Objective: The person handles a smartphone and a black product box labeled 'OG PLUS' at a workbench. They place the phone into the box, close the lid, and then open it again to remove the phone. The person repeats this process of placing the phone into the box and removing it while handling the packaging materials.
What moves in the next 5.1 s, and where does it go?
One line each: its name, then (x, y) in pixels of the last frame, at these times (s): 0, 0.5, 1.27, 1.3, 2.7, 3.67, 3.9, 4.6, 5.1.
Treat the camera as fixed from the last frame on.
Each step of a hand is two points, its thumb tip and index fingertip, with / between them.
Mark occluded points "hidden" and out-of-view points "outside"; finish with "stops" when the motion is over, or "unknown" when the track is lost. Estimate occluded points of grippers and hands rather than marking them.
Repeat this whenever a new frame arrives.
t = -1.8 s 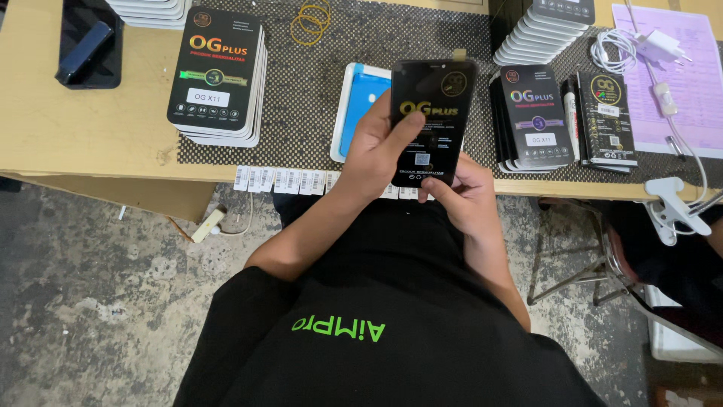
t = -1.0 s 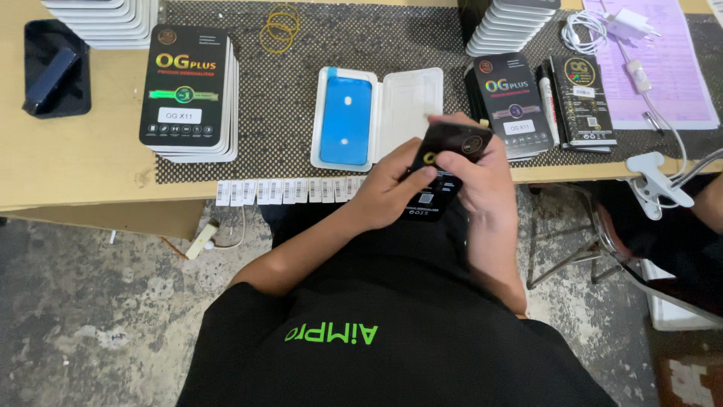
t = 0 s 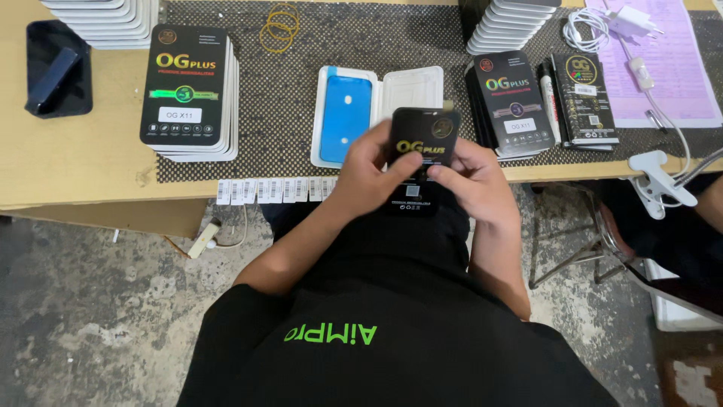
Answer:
phone screen assembly with OG PLUS film: (419, 161) (417, 161) (431, 114) (423, 118) (419, 128) (409, 133) (422, 123) (427, 124) (432, 116)
left hand: (419, 154)/(423, 131) (404, 124)/(414, 109) (422, 160)/(425, 107) (421, 158)/(422, 105) (404, 163)/(411, 162) (387, 156)/(394, 156) (392, 161)/(406, 133) (396, 159)/(408, 139) (390, 149)/(372, 100)
right hand: (428, 170)/(425, 141) (429, 176)/(429, 153) (443, 144)/(447, 104) (438, 148)/(445, 103) (430, 182)/(438, 138) (422, 185)/(433, 142) (429, 176)/(442, 130) (433, 180)/(448, 130) (438, 173)/(454, 125)

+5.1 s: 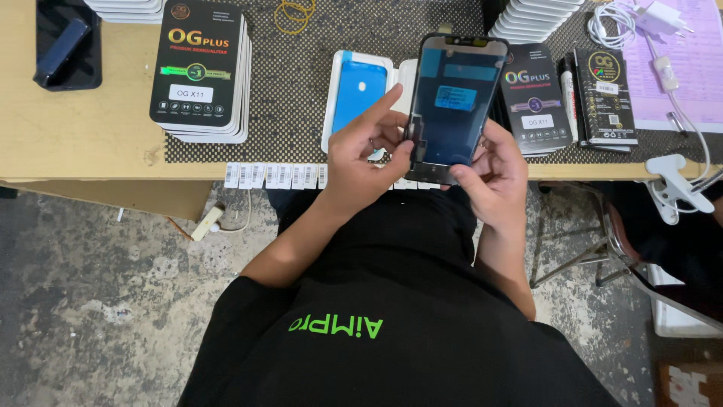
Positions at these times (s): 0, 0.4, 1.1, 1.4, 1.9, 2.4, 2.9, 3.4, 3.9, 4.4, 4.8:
phone screen assembly with OG PLUS film: (453, 109) (455, 108) (470, 116) (471, 114) (474, 117) (465, 120) (468, 125) (440, 102) (454, 95) (458, 101) (459, 105)
left hand: (408, 141)/(393, 88) (414, 145)/(397, 89) (419, 148)/(419, 99) (430, 153)/(422, 97) (413, 149)/(423, 99) (432, 155)/(422, 102) (439, 156)/(438, 116) (410, 123)/(409, 82) (435, 163)/(416, 79) (422, 168)/(421, 85) (418, 151)/(421, 89)
right hand: (454, 167)/(475, 119) (460, 159)/(481, 114) (449, 150)/(490, 104) (448, 151)/(491, 101) (457, 147)/(494, 109) (464, 149)/(491, 108) (451, 146)/(486, 115) (439, 165)/(482, 87) (447, 161)/(495, 89) (472, 168)/(500, 95) (478, 163)/(502, 97)

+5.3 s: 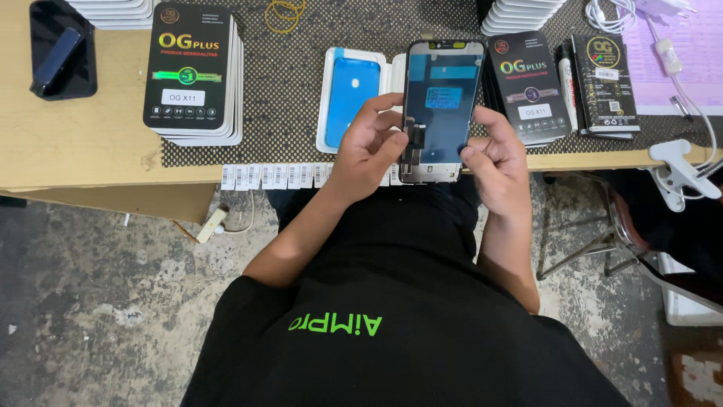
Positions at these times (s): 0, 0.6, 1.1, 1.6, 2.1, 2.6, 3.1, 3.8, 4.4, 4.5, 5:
phone screen assembly with OG PLUS film: (441, 111) (441, 127) (437, 142) (439, 144) (432, 161) (439, 158) (490, 111) (475, 94) (453, 87) (454, 91) (448, 97)
left hand: (398, 136)/(404, 97) (406, 138)/(413, 118) (404, 136)/(412, 137) (404, 135)/(413, 113) (401, 147)/(425, 109) (405, 148)/(417, 99) (428, 147)/(436, 146) (420, 142)/(418, 117) (397, 140)/(395, 111) (396, 144)/(390, 108) (392, 145)/(389, 107)
right hand: (469, 152)/(472, 112) (476, 138)/(470, 129) (462, 142)/(457, 133) (466, 148)/(501, 93) (455, 160)/(467, 115) (462, 158)/(471, 101) (512, 113)/(571, 60) (553, 94)/(549, 87) (515, 155)/(517, 148) (529, 167)/(529, 168) (534, 147)/(526, 148)

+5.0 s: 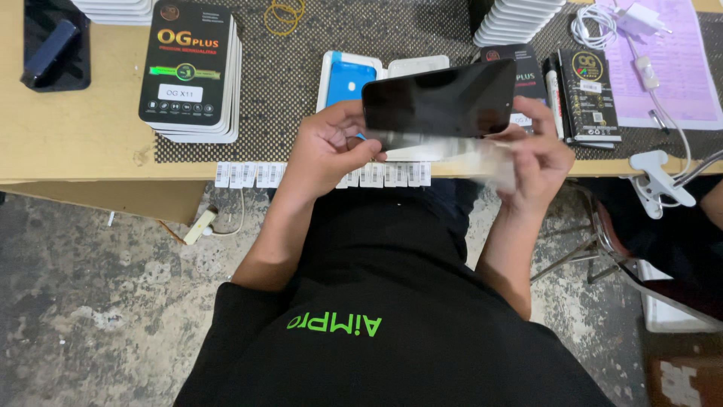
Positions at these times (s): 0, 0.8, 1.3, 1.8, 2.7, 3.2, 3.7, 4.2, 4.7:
phone screen assembly with OG PLUS film: (441, 103) (442, 102) (445, 99) (452, 100) (463, 109) (462, 122) (466, 130) (471, 139) (464, 121)
left hand: (386, 147)/(384, 110) (393, 146)/(392, 110) (394, 142)/(392, 107) (411, 155)/(409, 119) (419, 161)/(423, 131) (421, 170)/(426, 141) (421, 173)/(432, 144) (424, 177)/(432, 158) (420, 167)/(427, 144)
right hand: (521, 153)/(514, 154) (416, 195)/(412, 141) (527, 122)/(513, 113) (450, 143)/(466, 109) (479, 139)/(478, 137) (471, 130)/(478, 141) (489, 132)/(498, 108) (532, 124)/(502, 103) (529, 119)/(502, 123)

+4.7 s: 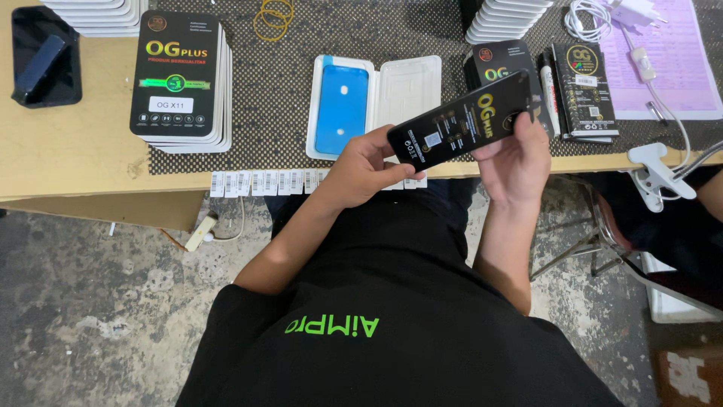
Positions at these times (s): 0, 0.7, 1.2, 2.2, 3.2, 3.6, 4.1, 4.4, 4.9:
phone screen assembly with OG PLUS film: (461, 121) (465, 159) (437, 88) (417, 113) (438, 138) (445, 144) (409, 115) (397, 128) (380, 112)
left hand: (418, 169)/(424, 146) (419, 187)/(426, 174) (405, 146)/(405, 124) (405, 157)/(399, 102) (415, 176)/(426, 129) (421, 180)/(433, 140) (410, 190)/(390, 92) (397, 160)/(389, 97) (384, 142)/(361, 77)
right hand: (527, 117)/(500, 122) (514, 141)/(507, 124) (520, 120)/(492, 86) (438, 139)/(470, 78) (499, 138)/(498, 113) (486, 124)/(497, 127) (425, 172)/(435, 169) (416, 201)/(425, 196) (437, 189)/(433, 189)

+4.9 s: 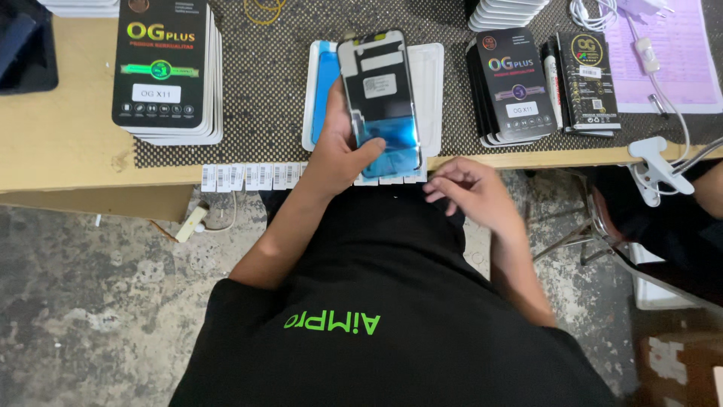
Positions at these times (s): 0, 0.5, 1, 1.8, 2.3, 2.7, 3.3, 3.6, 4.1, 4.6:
phone screen assembly with OG PLUS film: (380, 104) (400, 117) (414, 124) (429, 139) (420, 132) (418, 136) (427, 148) (437, 159) stops
small white barcode sticker: (420, 173) (465, 193) (414, 139) (426, 150) (420, 140) (418, 143) (427, 157) (433, 169) stops
left hand: (383, 135)/(360, 66) (392, 150)/(373, 71) (403, 164)/(390, 80) (403, 178)/(411, 94) (407, 169)/(402, 86) (413, 199)/(403, 90) (411, 192)/(421, 101) (416, 205)/(434, 113) (416, 207)/(433, 117) (414, 201)/(429, 110)
right hand: (436, 184)/(431, 183) (486, 199)/(469, 198) (405, 138)/(422, 135) (404, 153)/(497, 78) (455, 158)/(504, 90) (428, 208)/(413, 164) (437, 215)/(420, 168) (439, 224)/(422, 155) (452, 228)/(432, 159) (472, 214)/(456, 152)

